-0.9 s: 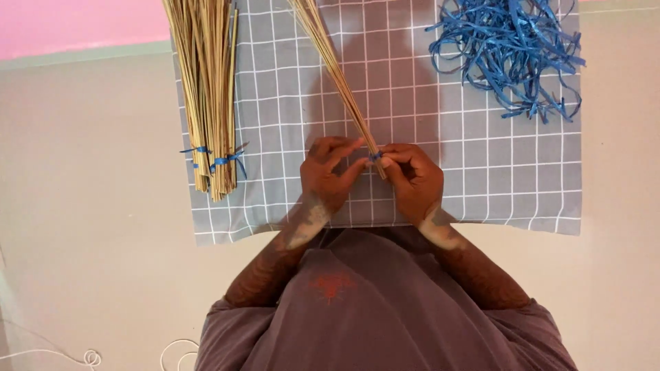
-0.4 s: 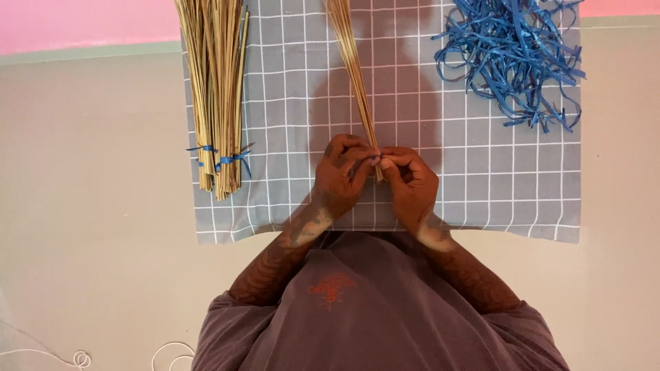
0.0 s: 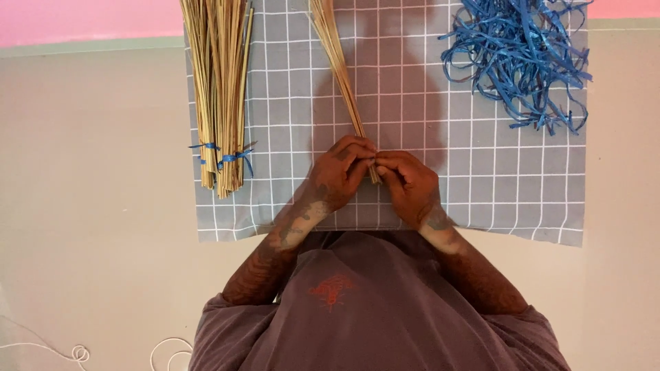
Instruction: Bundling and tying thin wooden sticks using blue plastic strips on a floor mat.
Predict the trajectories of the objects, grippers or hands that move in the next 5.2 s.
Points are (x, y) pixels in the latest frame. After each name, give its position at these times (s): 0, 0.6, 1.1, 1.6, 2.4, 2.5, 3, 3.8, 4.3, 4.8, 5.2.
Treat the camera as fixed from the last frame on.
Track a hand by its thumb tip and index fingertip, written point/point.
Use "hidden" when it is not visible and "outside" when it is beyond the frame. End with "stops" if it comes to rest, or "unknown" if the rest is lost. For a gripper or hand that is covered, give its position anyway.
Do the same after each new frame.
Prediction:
slim bundle of wooden sticks: (341, 78) (332, 85) (333, 89) stops
blue plastic strip: (372, 161) (371, 167) (372, 162) (366, 167) (372, 171) (372, 173) (372, 165) (377, 162) (378, 163) (371, 171) (367, 178)
left hand: (374, 159)/(373, 157) (371, 164)/(368, 160) (372, 165)/(370, 168) (363, 171)/(360, 171) (369, 172)/(373, 173) (370, 171)/(372, 174) (368, 171)/(368, 170) (374, 162)/(376, 162) (380, 163)/(373, 161) (378, 172)/(373, 146) (374, 186)/(370, 158)
right hand: (380, 164)/(378, 163) (374, 170)/(381, 169) (377, 170)/(378, 167) (378, 175)/(372, 172) (380, 173)/(377, 170) (380, 174)/(377, 171) (378, 169)/(383, 161) (384, 162)/(381, 157) (386, 158)/(383, 160) (382, 165)/(382, 168) (378, 172)/(382, 178)

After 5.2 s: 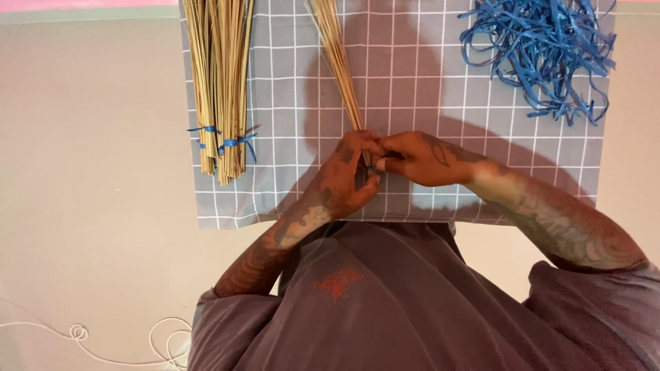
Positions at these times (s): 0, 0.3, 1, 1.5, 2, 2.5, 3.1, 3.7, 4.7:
slim bundle of wooden sticks: (343, 78) (332, 91) (338, 91) (336, 89) (333, 89) (339, 88) (340, 88) (344, 66) (360, 71)
blue plastic strip: (372, 169) (370, 170) (368, 171) (367, 173) (368, 178) (366, 172) (369, 171) (377, 150) (395, 118)
left hand: (380, 177)/(377, 149) (378, 178)/(366, 160) (375, 178)/(364, 169) (372, 174)/(363, 175) (368, 181)/(360, 180) (367, 176)/(358, 172) (367, 176)/(364, 169) (370, 154)/(367, 155) (376, 118)/(382, 131)
right hand: (384, 163)/(387, 169) (377, 167)/(380, 174) (373, 168)/(372, 172) (372, 170)/(372, 173) (377, 175)/(378, 173) (375, 174)/(373, 169) (375, 169)/(373, 167) (388, 147)/(386, 147) (423, 102)/(418, 102)

